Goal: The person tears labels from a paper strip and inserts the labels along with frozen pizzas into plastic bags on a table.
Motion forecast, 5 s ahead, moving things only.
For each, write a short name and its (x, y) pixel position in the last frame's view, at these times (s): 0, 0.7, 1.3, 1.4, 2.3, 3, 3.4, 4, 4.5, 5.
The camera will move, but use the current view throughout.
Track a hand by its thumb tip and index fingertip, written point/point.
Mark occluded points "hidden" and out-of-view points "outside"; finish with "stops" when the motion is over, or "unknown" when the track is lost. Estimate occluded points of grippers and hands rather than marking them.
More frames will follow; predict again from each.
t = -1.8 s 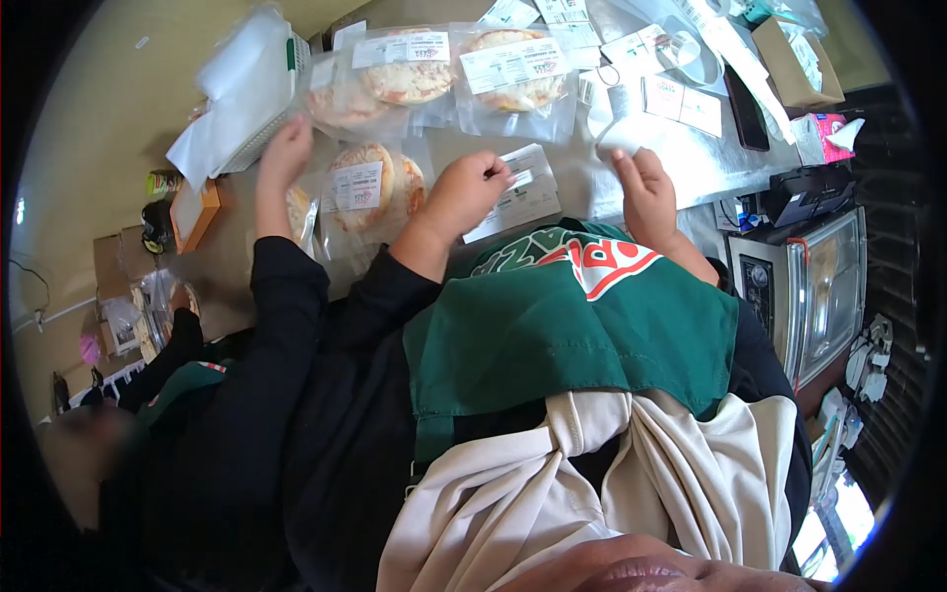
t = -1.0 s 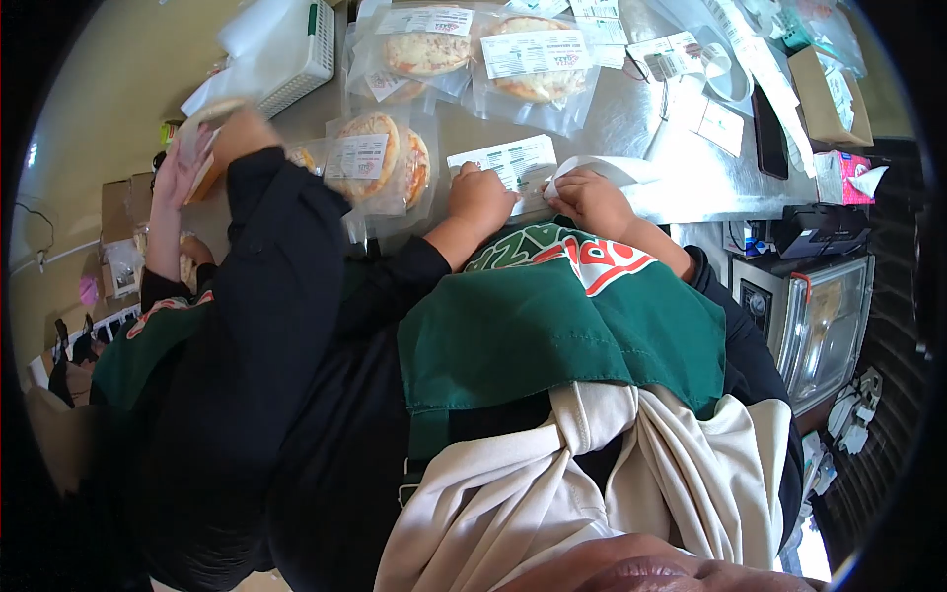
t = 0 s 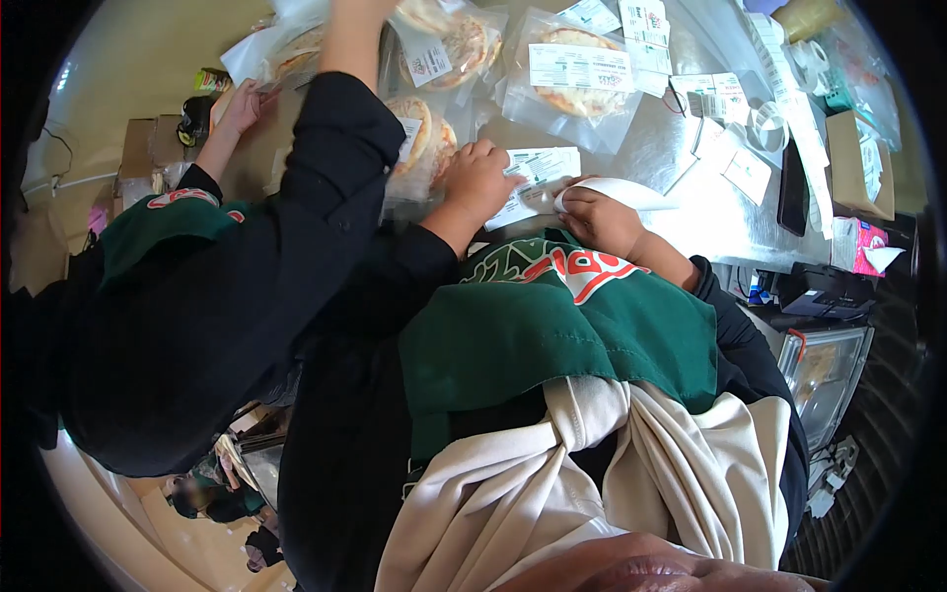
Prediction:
white sticker backing strip: (617, 191) (612, 184) (614, 176) (612, 175) (621, 175) (621, 174) (622, 174) (621, 175) (623, 175) (638, 134)
printed pizza label: hidden (520, 177) (442, 263) (438, 257) (421, 235) (433, 192) (433, 172) (432, 148) (434, 141) (432, 138)
left hand: (518, 188)/(503, 169) (506, 163)/(502, 154) (425, 266)/(436, 270) (425, 266)/(434, 269) (419, 248)/(423, 248) (428, 191)/(427, 193) (535, 117)/(533, 118) (401, 169)/(405, 169) (436, 174)/(412, 156) (533, 221)/(530, 168)
right hand: (565, 220)/(562, 208) (563, 217)/(557, 205) (562, 211)/(560, 205) (563, 211)/(560, 204) (567, 213)/(562, 205) (570, 216)/(564, 208) (573, 214)/(564, 208) (572, 212)/(563, 204) (576, 212)/(564, 208) (615, 153)/(628, 172)

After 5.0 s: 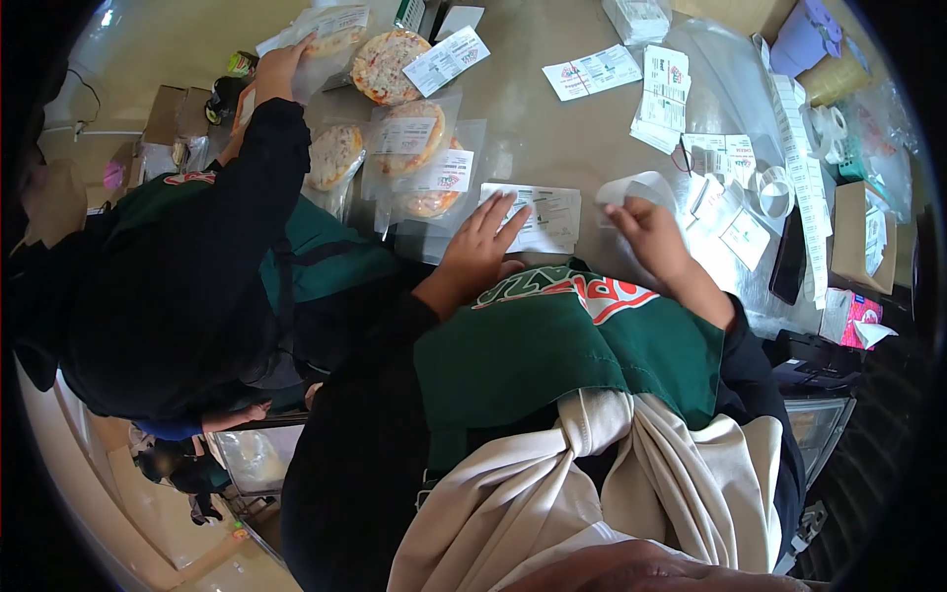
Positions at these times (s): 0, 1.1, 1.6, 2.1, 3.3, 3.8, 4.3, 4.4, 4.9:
white sticker backing strip: (639, 189) (737, 182) stops
stack of printed labels: (530, 218) (533, 214) (537, 213) (537, 213) (532, 225) (547, 241) (581, 191) (603, 188) (624, 222)
left hand: (524, 262)/(527, 213) (529, 239)/(527, 192) (536, 242)/(533, 194) (533, 240)/(530, 192) (529, 251)/(529, 198) (537, 255)/(536, 218) (573, 210)/(570, 196) (592, 218)/(590, 200) (611, 240)/(602, 198)
right hand: (610, 210)/(621, 228) (592, 139)/(597, 125) (657, 171)/(660, 154) (653, 181)/(658, 179) (544, 252)/(551, 201) (562, 262)/(564, 217) (609, 236)/(636, 195) (606, 233)/(619, 193) (622, 229)/(632, 205)

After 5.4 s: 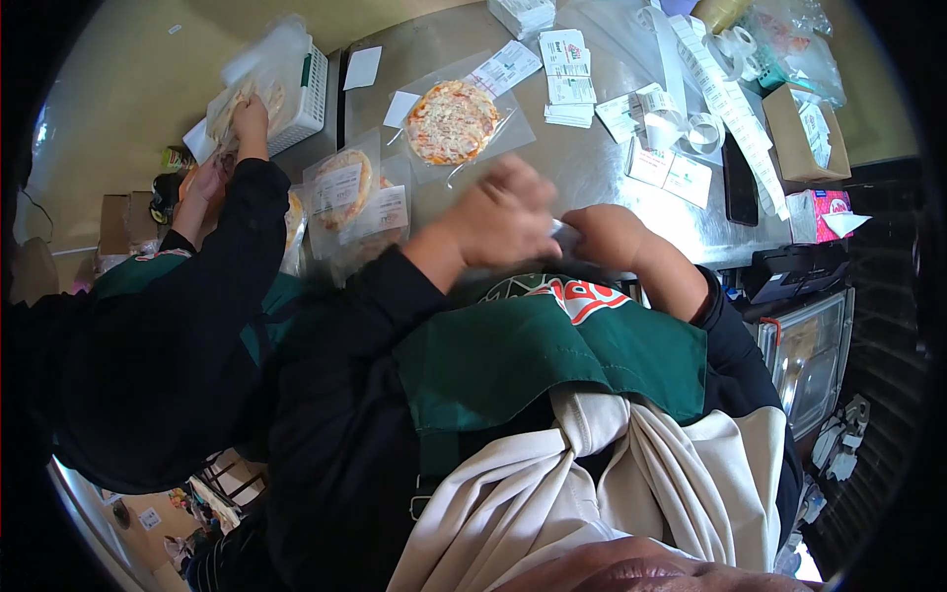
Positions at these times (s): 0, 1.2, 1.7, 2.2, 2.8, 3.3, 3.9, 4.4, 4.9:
stack of printed labels: (559, 232) (585, 197) stops
printed pizza label: (402, 110) (404, 104) (401, 96) (632, 175) (644, 189) (638, 191) (636, 179) (636, 179) hidden
plastic-wrapped frozen pizza: (451, 123) (451, 123) (451, 123) (451, 123) (455, 129) (473, 144) (489, 137) (553, 149) (582, 180)
left hand: (549, 239)/(536, 227) (393, 108)/(385, 108) (389, 91)/(372, 89) (619, 183)/(623, 166) (441, 120)/(415, 107) (457, 145)/(431, 148) (476, 136)/(475, 125) (451, 149)/(444, 122) (425, 158)/(422, 148)
right hand: (578, 249)/(570, 231) (617, 242)/(624, 214) (648, 235)/(653, 213) (636, 150)/(618, 146) (648, 204)/(664, 180) (635, 194)/(651, 159) (530, 148)/(556, 129) (589, 163)/(576, 135) (612, 202)/(610, 168)

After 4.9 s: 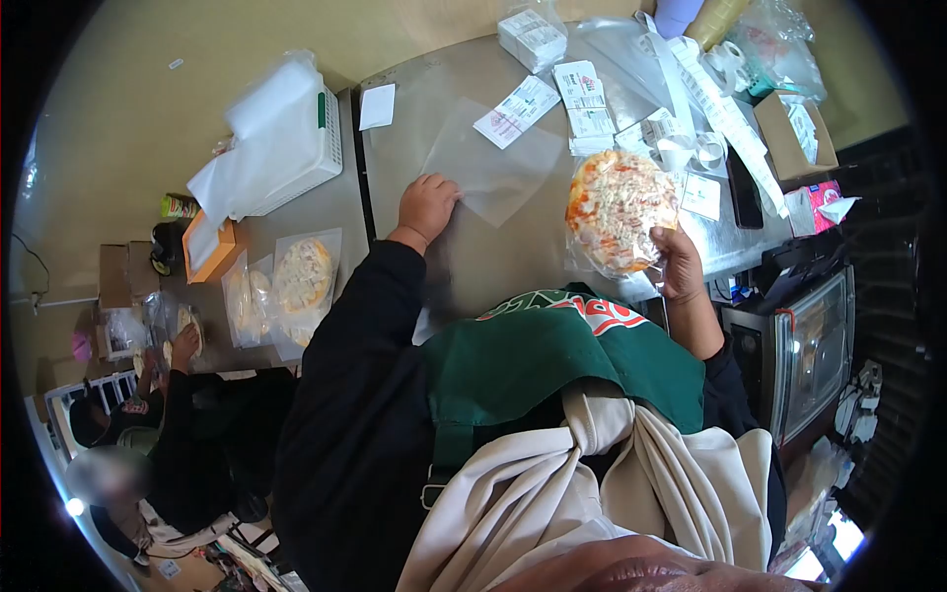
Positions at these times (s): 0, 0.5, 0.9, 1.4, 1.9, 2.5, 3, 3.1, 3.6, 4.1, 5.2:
plastic-wrapped frozen pizza: (621, 212) (595, 257) (569, 270) (556, 274) (500, 280) (471, 281) (474, 278) (472, 276) (491, 241) (470, 236) (464, 224)
clear plastic bag: (493, 160) (437, 189) (440, 194) (472, 205) (457, 194) (429, 177) (458, 212) (456, 214) (468, 232) (467, 250) (465, 263)
left hand: (461, 198)/(457, 188) (444, 244)/(447, 216) (438, 242)/(434, 233) (456, 248)/(465, 232) (446, 206)/(443, 204) (438, 211)/(429, 214) (444, 256)/(440, 253) (429, 252)/(423, 248) (435, 279)/(427, 282) (458, 317)/(451, 316) (543, 315)/(538, 298)
right hand: (657, 232)/(646, 198) (628, 279)/(622, 241) (601, 292)/(596, 254) (585, 296)/(583, 257) (521, 293)/(523, 251) (481, 293)/(477, 253) (488, 280)/(483, 242) (490, 279)/(485, 249) (509, 248)/(513, 232) (491, 278)/(495, 258) (637, 274)/(631, 268)

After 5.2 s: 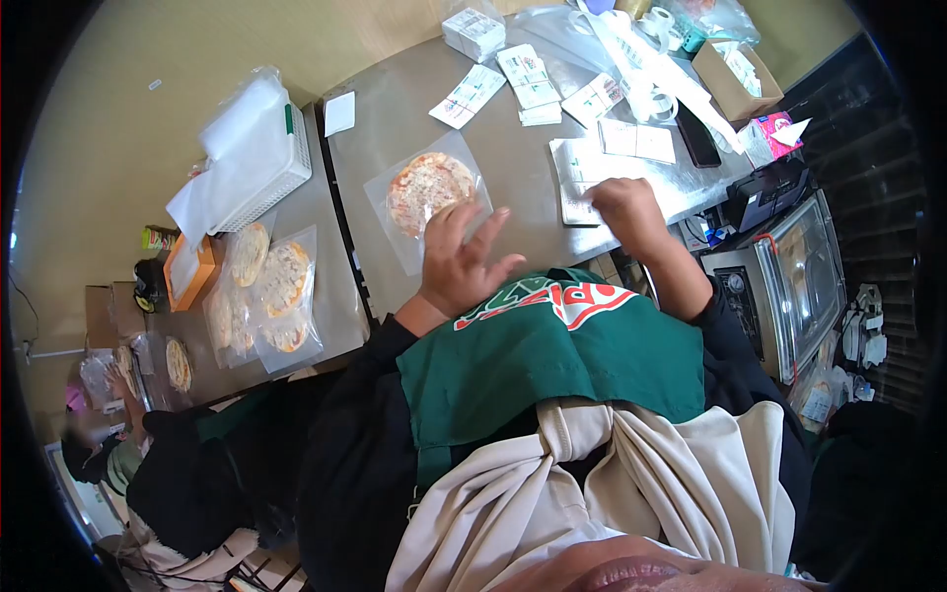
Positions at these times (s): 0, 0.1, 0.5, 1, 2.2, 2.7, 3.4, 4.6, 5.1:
plastic-wrapped frozen pizza: (431, 192) (431, 192) (431, 192) (431, 192) (435, 206) (441, 208) (453, 217) (831, 356) (841, 322)
clear plastic bag: (429, 200) (429, 200) (429, 200) (416, 203) (422, 216) (431, 215) (445, 226) (838, 358) (844, 324)
printed pizza label: (577, 181) (577, 182) (511, 212) (517, 245) (419, 197) (429, 197) (444, 207) hidden hidden
left hand: (513, 242)/(504, 221) (522, 242)/(520, 217) (487, 234)/(499, 237) (424, 234)/(420, 233) (437, 269)/(418, 257) (434, 259)/(432, 273) (455, 278)/(447, 287) (501, 215)/(488, 215) (501, 211)/(487, 212)
right hand: (602, 206)/(594, 201) (581, 236)/(571, 233) (530, 221)/(524, 223) (533, 251)/(526, 250) (478, 241)/(484, 237) (505, 214)/(506, 226) (474, 253)/(477, 277) (864, 365)/(857, 362) (871, 340)/(867, 334)

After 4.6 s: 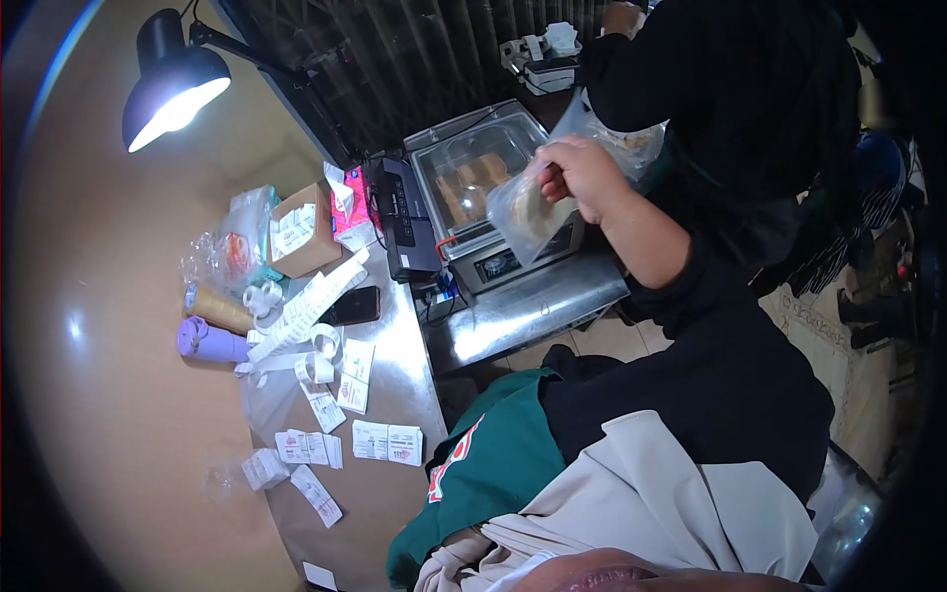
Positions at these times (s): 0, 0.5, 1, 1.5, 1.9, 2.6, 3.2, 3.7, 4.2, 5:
stack of printed labels: (388, 443) (388, 443) (388, 443) (388, 443) (388, 443) (377, 447) (375, 449) (280, 413) (290, 414) (290, 414)
plastic-wrapped frozen pizza: (536, 207) (514, 149) (484, 154) (486, 154) (486, 154) (486, 154) (486, 154) (486, 154) hidden hidden
clear plastic bag: (533, 207) (514, 151) (485, 158) (483, 158) (483, 158) (483, 158) (483, 158) (483, 158) hidden hidden
printed pizza label: hidden hidden (476, 141) (457, 152) hidden hidden hidden hidden hidden hidden
left hand: (410, 502)/(410, 511) (407, 502)/(407, 512) (412, 517)/(411, 527) (412, 518)/(410, 528) (409, 524)/(407, 532) (406, 529)/(405, 536) stops
right hand: (541, 149)/(539, 162) (528, 101)/(522, 110) (497, 174)/(494, 180) (455, 229)/(459, 222) (402, 404)/(393, 411) (403, 459)/(354, 433) (393, 449)/(345, 430) (296, 428)/(263, 398) (291, 398)/(275, 387) (324, 493)/(314, 503)

